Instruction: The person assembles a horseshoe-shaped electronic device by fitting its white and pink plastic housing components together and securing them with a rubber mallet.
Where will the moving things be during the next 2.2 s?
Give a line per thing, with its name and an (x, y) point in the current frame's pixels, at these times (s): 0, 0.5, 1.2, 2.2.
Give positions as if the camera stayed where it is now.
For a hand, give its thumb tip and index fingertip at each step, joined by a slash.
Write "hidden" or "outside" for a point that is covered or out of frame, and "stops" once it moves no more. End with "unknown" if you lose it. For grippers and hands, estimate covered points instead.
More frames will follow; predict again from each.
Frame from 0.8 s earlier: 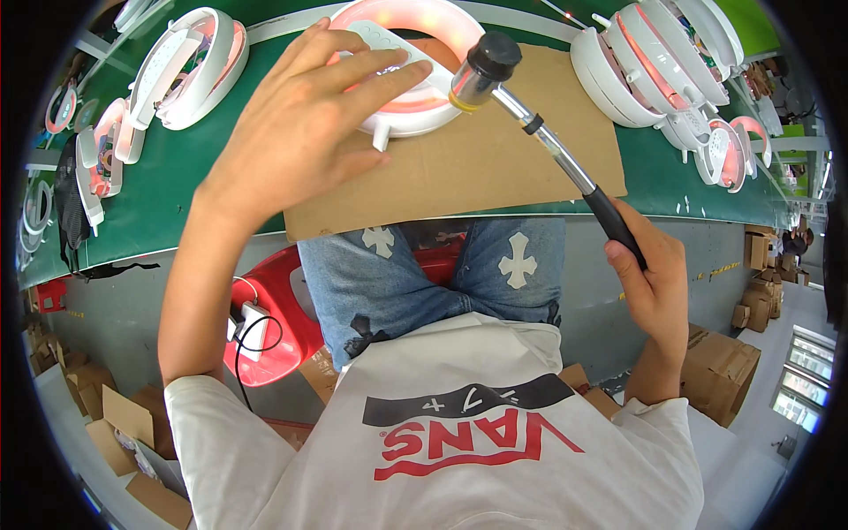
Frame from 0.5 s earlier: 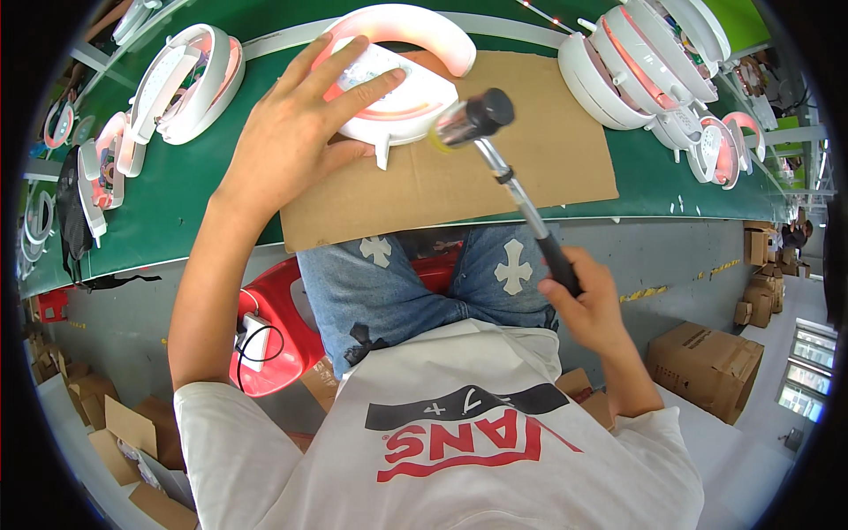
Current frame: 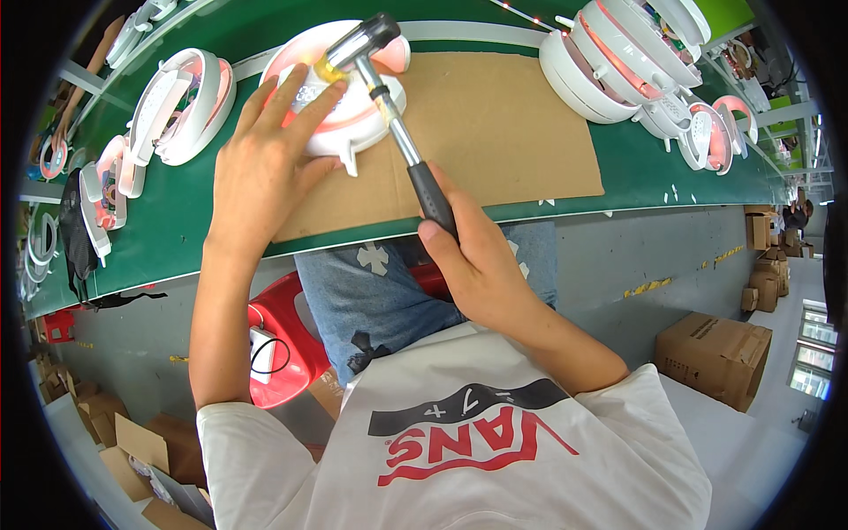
rubber mallet with black grip: (398, 129) (492, 104) (498, 145) (521, 154)
white and pink horseshoe-shaped device: (338, 93) (351, 84) (351, 89) (359, 84)
brown cardboard sheet: (444, 139) (434, 119) stops
left hand: (326, 156)/(345, 84) (337, 141)/(362, 75) (354, 143)/(354, 89) (364, 134)/(358, 84)
right hand: (429, 227)/(438, 175) (515, 208)/(510, 177) (545, 261)/(544, 208) (568, 241)/(569, 206)

